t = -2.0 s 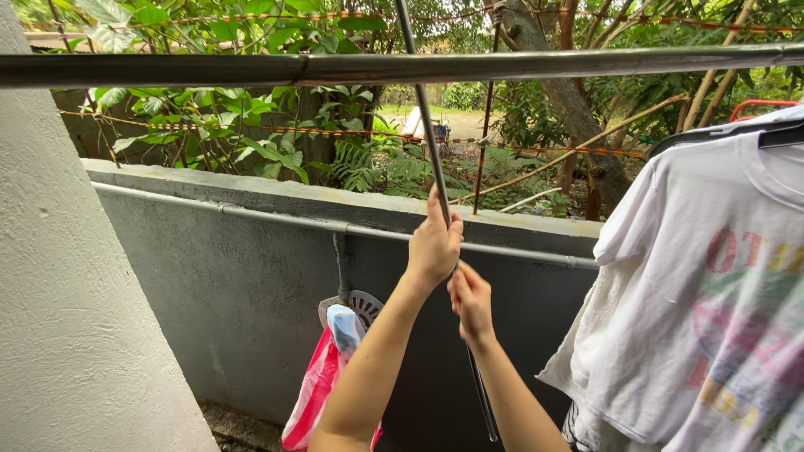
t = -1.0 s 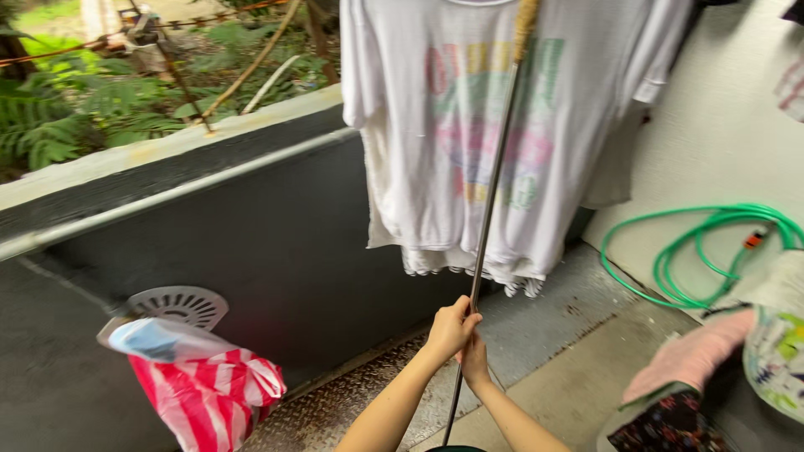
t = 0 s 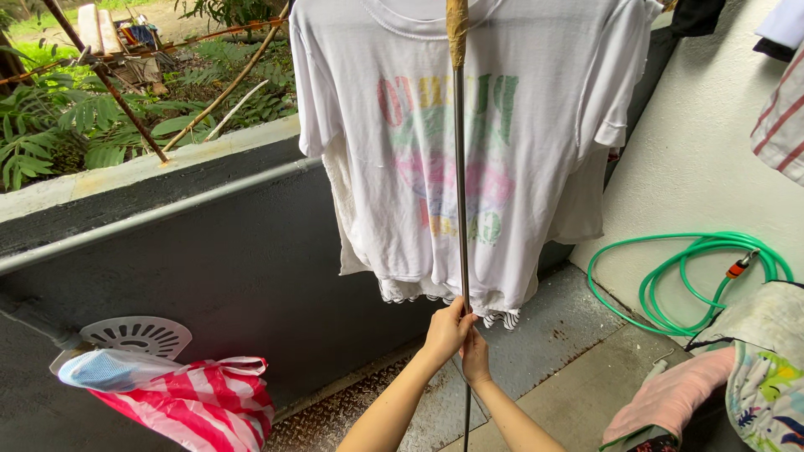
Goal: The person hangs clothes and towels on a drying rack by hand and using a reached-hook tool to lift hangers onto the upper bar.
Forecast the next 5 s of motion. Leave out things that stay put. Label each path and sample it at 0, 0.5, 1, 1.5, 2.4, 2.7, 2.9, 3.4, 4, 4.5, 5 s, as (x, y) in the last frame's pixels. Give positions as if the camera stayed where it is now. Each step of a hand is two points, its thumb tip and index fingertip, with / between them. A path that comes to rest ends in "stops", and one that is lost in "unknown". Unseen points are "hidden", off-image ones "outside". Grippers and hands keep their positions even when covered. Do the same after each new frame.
metal hook pole with red fork: (462, 220) (460, 221) (530, 208) (711, 227) outside outside outside outside outside (510, 252) (450, 226)
white T-shirt with colorful print on hanger: (452, 144) (453, 142) (513, 130) outside hidden hidden hidden outside outside hidden hidden
left hand: (475, 316)/(466, 312) (477, 311)/(470, 303) (503, 328)/(492, 321) (623, 363)/(616, 358) outside outside outside outside outside (491, 362)/(491, 360) (450, 314)/(450, 310)
right hand: (467, 326)/(454, 331) (468, 322)/(455, 326) (488, 331)/(474, 330) (552, 407)/(530, 409) outside/(774, 434) outside outside outside/(796, 410) (718, 417)/(671, 411) (490, 364)/(477, 349) (453, 322)/(439, 331)

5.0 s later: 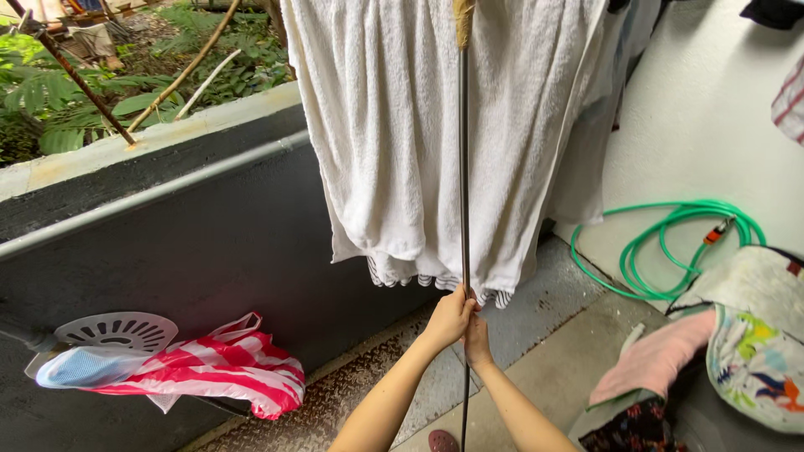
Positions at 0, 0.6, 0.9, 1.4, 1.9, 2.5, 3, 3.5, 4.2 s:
metal hook pole with red fork: (465, 207) (458, 173) (453, 162) (460, 146) (411, 187) (302, 177) (239, 105) (195, 17) outside
white towel on black hanger: (433, 138) (433, 138) (494, 26) (514, 39) (475, 129) (321, 120) (181, 33) outside outside
left hand: (472, 299)/(471, 295) (477, 258)/(475, 255) (476, 245)/(475, 242) (481, 240)/(477, 234) (470, 279)/(466, 271) (371, 253)/(367, 253) (280, 166)/(287, 175) (198, 17)/outside (168, 37)/outside
right hand: (471, 307)/(455, 316) (474, 267)/(460, 280) (473, 256)/(458, 270) (475, 248)/(456, 255) (462, 280)/(452, 272) (373, 269)/(363, 253) (307, 245)/(298, 252) (299, 230)/(291, 250) (261, 183)/(257, 201)

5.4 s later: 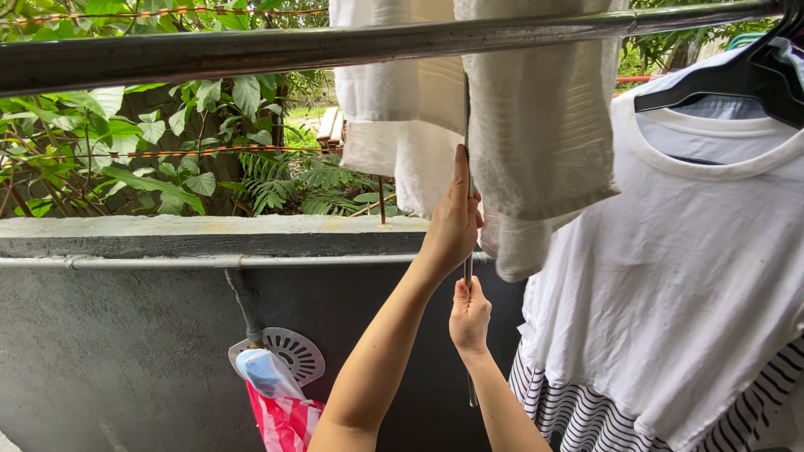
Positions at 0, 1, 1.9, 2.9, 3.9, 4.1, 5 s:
metal hook pole with red fork: (469, 169) (430, 404) (681, 392) (705, 359) (751, 390) (799, 410) hidden
white towel on black hanger: (477, 119) (628, 242) stops
plain white T-shirt on hanger: (678, 270) (678, 270) (678, 270) (678, 270) (775, 279) outside hidden
left hand: (472, 199)/(458, 148) outside outside (715, 440)/(696, 435) outside outside unknown
right hand: (460, 279)/(458, 296) outside outside outside/(683, 441) outside outside outside

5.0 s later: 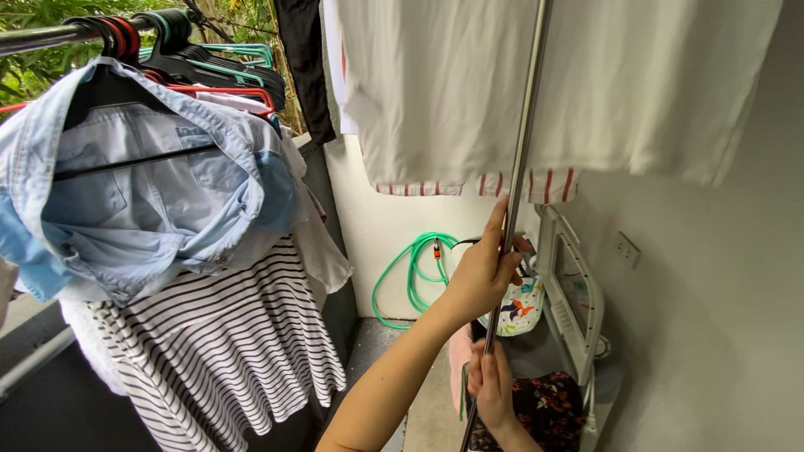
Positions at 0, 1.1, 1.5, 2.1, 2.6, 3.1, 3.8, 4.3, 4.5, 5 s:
metal hook pole with red fork: (519, 176) (478, 209) (357, 330) (296, 370) (298, 348) (303, 320) (319, 247) (362, 231) (336, 220) (232, 185)
plain white T-shirt on hanger: (546, 88) (478, 72) stops
light blue shorts on hanger: (151, 188) (151, 188) (151, 188) (151, 188) (151, 188) (196, 237) (230, 162) (359, 128) (289, 77) hidden
left hand: (515, 257)/(504, 196) (488, 274)/(479, 233) (393, 383)/(393, 379) (329, 410)/(325, 410) (320, 380)/(315, 381) (320, 364)/(316, 365) (356, 349)/(353, 351) (389, 306)/(385, 307) (357, 248)/(358, 251) (276, 255)/(235, 215)
right hand: (490, 352)/(473, 352) (482, 340)/(471, 345) (405, 414)/(396, 422) (342, 428)/outside (332, 398)/(328, 424) (328, 386)/(324, 408) (364, 375)/(354, 387) (401, 367)/(390, 377) (390, 391)/(378, 404) (287, 301)/(286, 319)

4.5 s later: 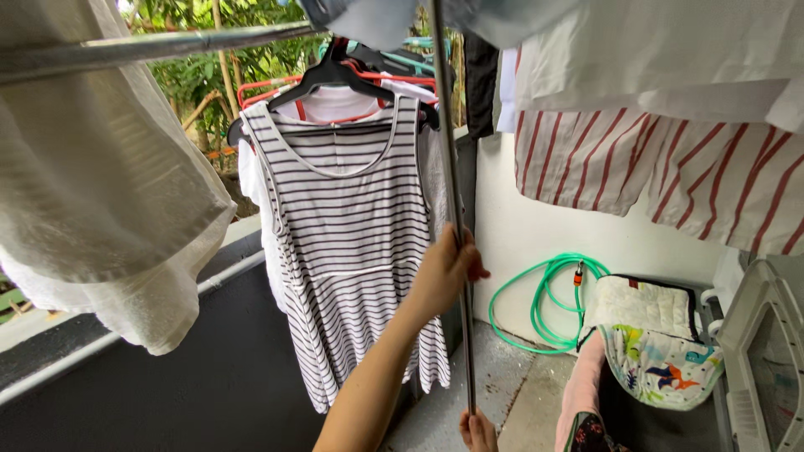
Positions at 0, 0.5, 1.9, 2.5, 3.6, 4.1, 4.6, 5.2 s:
metal hook pole with red fork: (454, 207) (361, 153) (355, 262) (412, 320) (418, 306) (437, 305) (452, 295) (532, 235)
black-and-white striped dress on hanger: (352, 251) (352, 251) (352, 251) (352, 251) (352, 251) (383, 253) (414, 256) (517, 230)
left hand: (472, 242)/(471, 245) (387, 231)/(357, 183) (382, 316)/(376, 294) (438, 378)/(431, 377) (443, 353)/(429, 352) (449, 362)/(438, 361) (465, 372)/(457, 365) (536, 310)/(528, 298)
right hand: (473, 405)/(457, 412) (388, 279)/(384, 297) (406, 412)/(402, 425) (443, 397)/(437, 417) (437, 374)/(437, 393) (443, 387)/(445, 409) (460, 398)/(463, 422) (530, 392)/(512, 399)

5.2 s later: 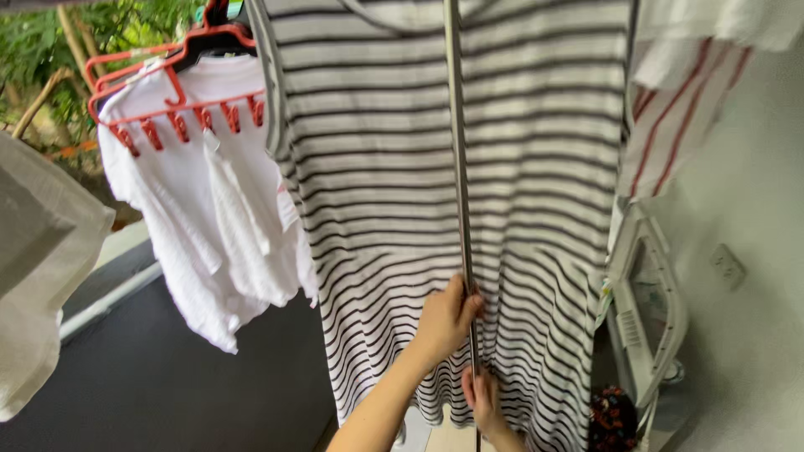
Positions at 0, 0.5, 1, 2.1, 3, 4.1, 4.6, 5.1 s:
metal hook pole with red fork: (462, 220) (571, 127) (584, 127) (554, 197) (346, 329) (360, 309) (310, 333) (164, 442)
black-and-white striped dress on hanger: (452, 220) (576, 127) (658, 85) (462, 250) stops
red clip hanger with white cloths: (201, 157) (201, 157) (201, 157) (201, 157) (201, 157) (243, 243) (196, 304) outside
left hand: (479, 296)/(470, 285) (570, 220)/(556, 160) (582, 222)/(568, 150) (555, 281)/(544, 217) (375, 399)/(374, 397) (368, 393)/(363, 390) (345, 426)/(345, 421) outside
right hand: (482, 372)/(466, 382) (535, 309)/(518, 310) (558, 270)/(540, 267) (534, 328)/(517, 334) (386, 420)/(373, 428) (377, 411)/(373, 430) outside outside

